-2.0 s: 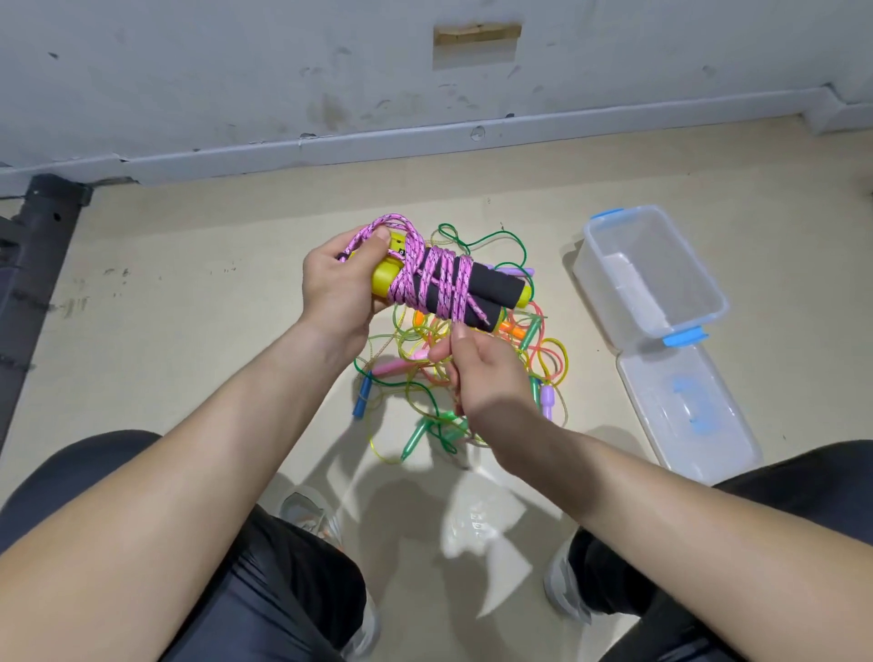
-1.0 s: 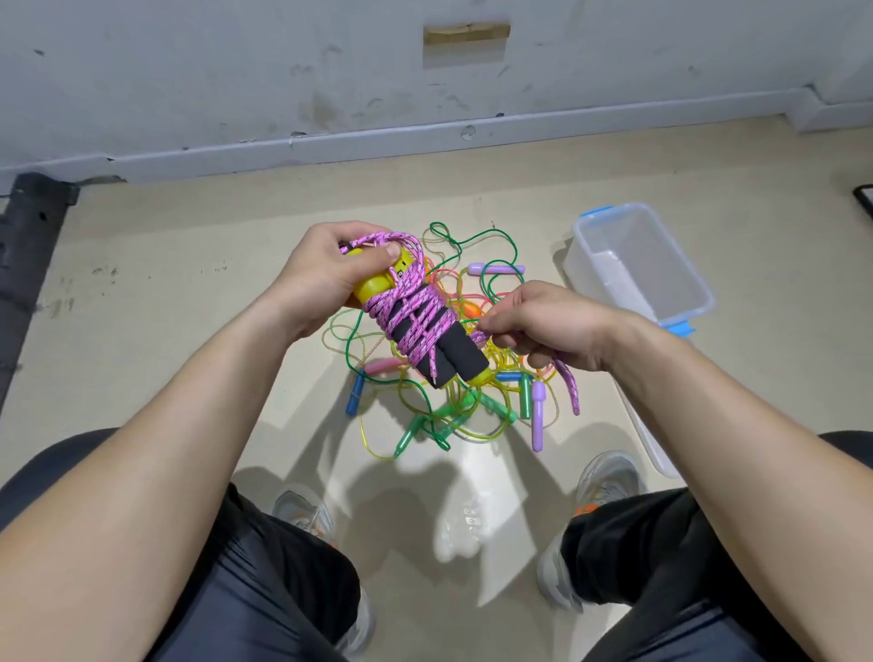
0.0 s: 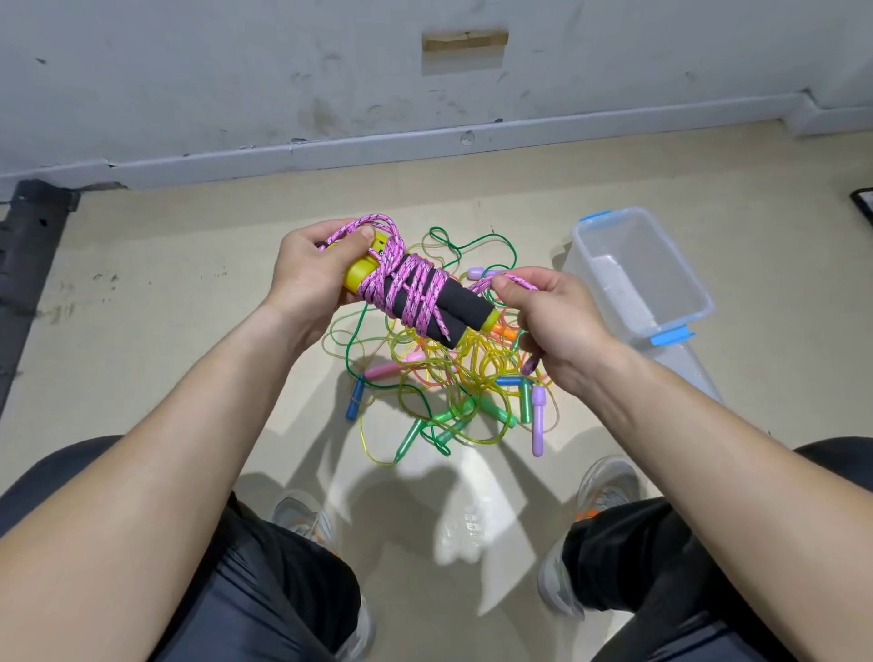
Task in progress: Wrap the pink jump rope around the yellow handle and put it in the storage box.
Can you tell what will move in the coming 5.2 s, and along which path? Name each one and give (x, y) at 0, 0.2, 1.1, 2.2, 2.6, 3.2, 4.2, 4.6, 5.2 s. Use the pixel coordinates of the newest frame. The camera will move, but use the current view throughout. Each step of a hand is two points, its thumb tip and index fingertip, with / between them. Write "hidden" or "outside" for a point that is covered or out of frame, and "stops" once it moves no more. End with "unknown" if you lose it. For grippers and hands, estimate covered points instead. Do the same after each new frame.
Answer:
pink jump rope with yellow and black handles: (413, 288) (411, 281) (418, 281) (410, 295) (421, 281) (422, 285) (453, 307) stops
left hand: (372, 231)/(372, 228) (365, 234)/(371, 238) (369, 233)/(359, 243) (362, 218)/(376, 249) (442, 271)/(421, 265) (451, 316)/(444, 304) (450, 372)/(472, 334) (452, 376)/(476, 333) (449, 377)/(466, 341)
right hand: (493, 281)/(489, 284) (507, 286)/(507, 288) (502, 296)/(492, 301) (453, 318)/(458, 328) (459, 317)/(461, 321) (455, 321)/(457, 329) (474, 305)/(486, 331) stops

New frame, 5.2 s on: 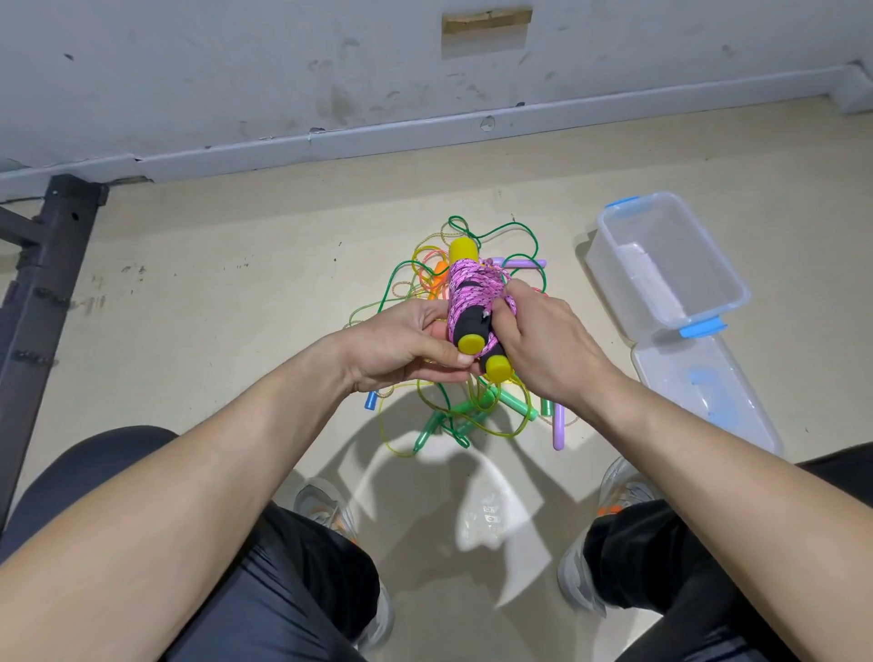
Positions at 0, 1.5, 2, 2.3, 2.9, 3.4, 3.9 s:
pink jump rope with yellow and black handles: (476, 296) (480, 304) (486, 316) (496, 316) (469, 329) (446, 359) (437, 340)
left hand: (469, 369)/(487, 332) (477, 324)/(445, 331) (486, 346)/(458, 342) (498, 350)/(468, 348) (485, 392)/(467, 326) (467, 314)/(474, 338) (446, 298)/(441, 293)
right hand: (496, 296)/(505, 319) (493, 315)/(504, 327) (509, 314)/(522, 325) (532, 303)/(541, 318) (496, 311)/(508, 341) (459, 341)/(478, 366) (487, 329)/(461, 315)

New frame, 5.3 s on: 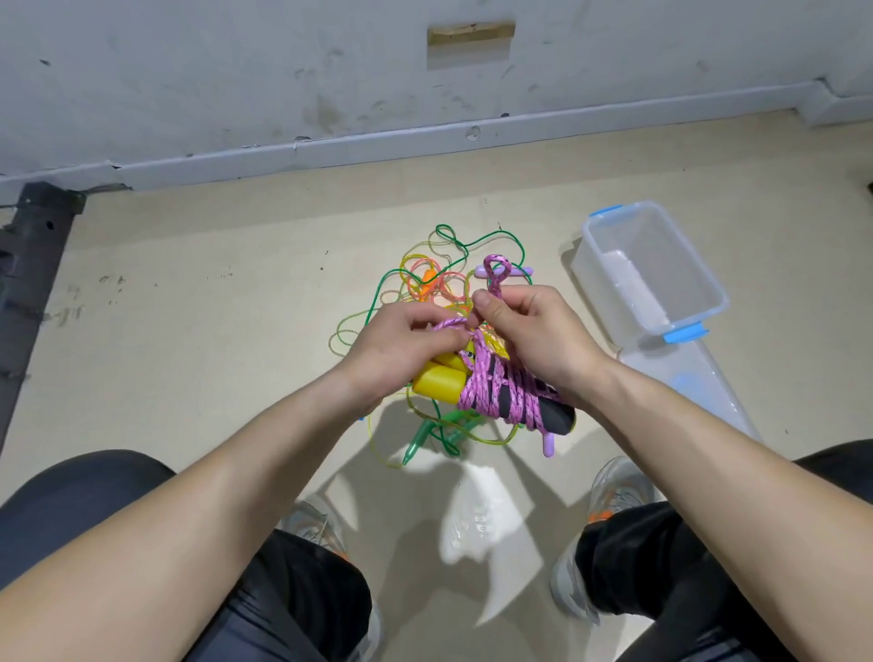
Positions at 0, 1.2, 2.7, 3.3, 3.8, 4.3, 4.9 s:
pink jump rope with yellow and black handles: (494, 384) (489, 408) (466, 353) (494, 397) (502, 392) (491, 358) (475, 332)
left hand: (472, 337)/(469, 334) (443, 358)/(457, 374) (452, 323)/(466, 314) (459, 312)/(472, 304) (462, 275)/(461, 259) (466, 289)/(464, 305) (452, 263)/(472, 269)
right hand: (470, 287)/(471, 326) (478, 371)/(514, 368) (460, 364)/(476, 338) (461, 360)/(501, 382) (469, 319)/(502, 356) (520, 266)/(460, 317) (493, 276)/(488, 295)

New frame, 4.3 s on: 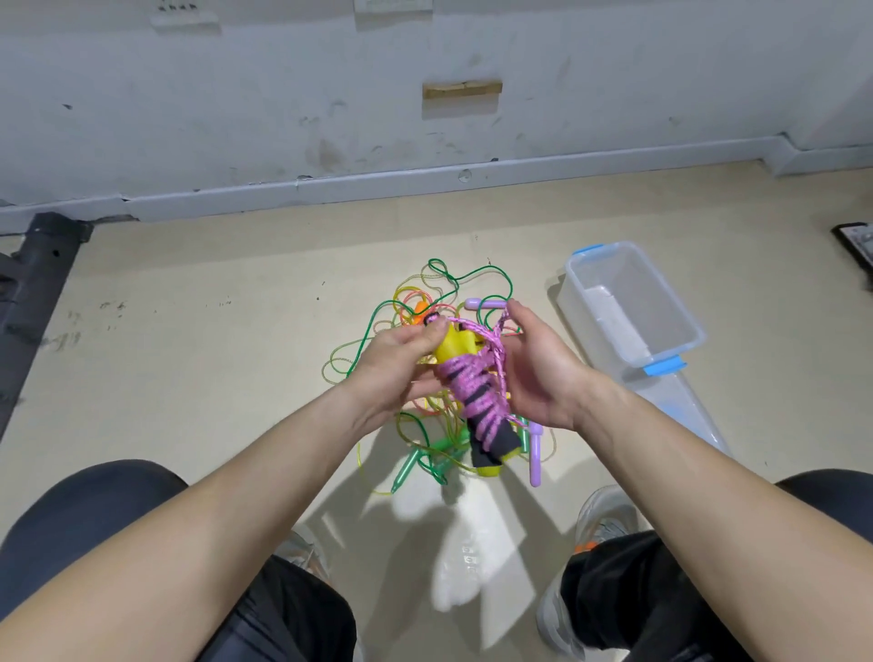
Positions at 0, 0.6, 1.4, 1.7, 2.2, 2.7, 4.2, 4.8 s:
pink jump rope with yellow and black handles: (473, 388) (459, 363) (488, 376) (496, 380) (479, 373) (481, 391) (599, 269) (633, 301)
left hand: (450, 323)/(449, 337) (438, 299)/(457, 305) (467, 315)/(465, 299) (478, 328)/(480, 317) (504, 354)/(470, 311) (504, 416)/(487, 326) (584, 236)/(600, 248) (624, 285)/(626, 286)
right hand: (500, 303)/(445, 349) (474, 312)/(470, 329) (490, 300)/(488, 339) (501, 313)/(489, 361) (496, 297)/(465, 322) (503, 294)/(505, 325) (592, 262)/(600, 264) (635, 297)/(643, 291)

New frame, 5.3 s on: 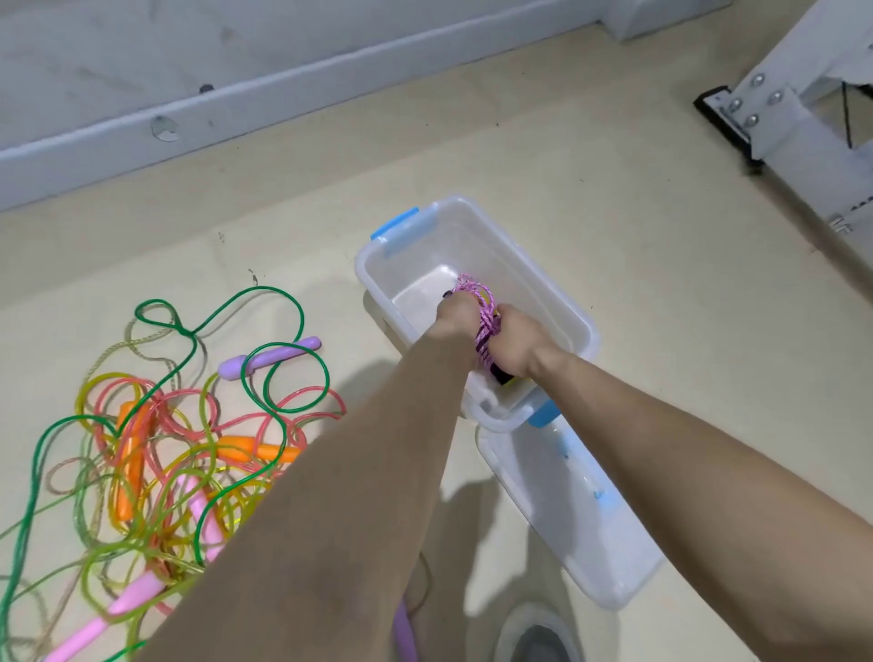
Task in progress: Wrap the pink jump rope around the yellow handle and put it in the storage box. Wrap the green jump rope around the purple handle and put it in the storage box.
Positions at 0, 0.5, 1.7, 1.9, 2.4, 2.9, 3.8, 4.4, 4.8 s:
pink jump rope with yellow and black handles: (486, 329) (446, 440) stops
green jump rope with purple handles: (405, 635) (405, 635) (304, 609) (318, 589) hidden hidden hidden hidden hidden
left hand: (469, 301)/(471, 306) (328, 362)/(331, 398) (265, 645)/(257, 580) outside unknown
right hand: (493, 333)/(486, 335) (399, 377)/(401, 343) outside/(260, 651) outside unknown

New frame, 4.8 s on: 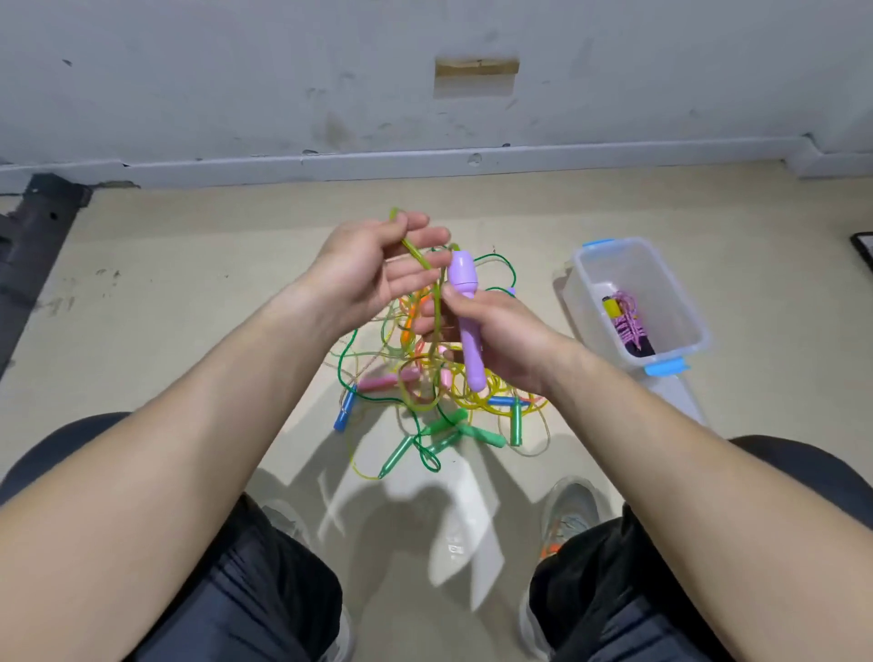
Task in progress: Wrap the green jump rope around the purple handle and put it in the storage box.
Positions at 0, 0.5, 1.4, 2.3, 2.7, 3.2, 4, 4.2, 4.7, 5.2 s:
green jump rope with purple handles: (467, 314) (512, 231) (461, 320) (547, 266) (471, 295) (517, 257) (421, 379) (420, 374) (406, 385) (450, 389)
left hand: (403, 220)/(425, 226) (475, 327)/(465, 353) (385, 215)/(402, 237) (415, 283)/(428, 291) (342, 200)/(364, 211) (433, 385)/(419, 380) (448, 311)/(450, 321) (457, 328)/(458, 338) (447, 378)/(455, 380) (458, 335)/(486, 355)
right hand: (440, 292)/(428, 313) (487, 197)/(485, 204) (428, 302)/(416, 318) (529, 239)/(523, 250) (438, 282)/(432, 295) (492, 231)/(489, 232) (413, 334)/(419, 384) (448, 325)/(482, 359) (462, 338)/(484, 364) (480, 311)/(489, 313)

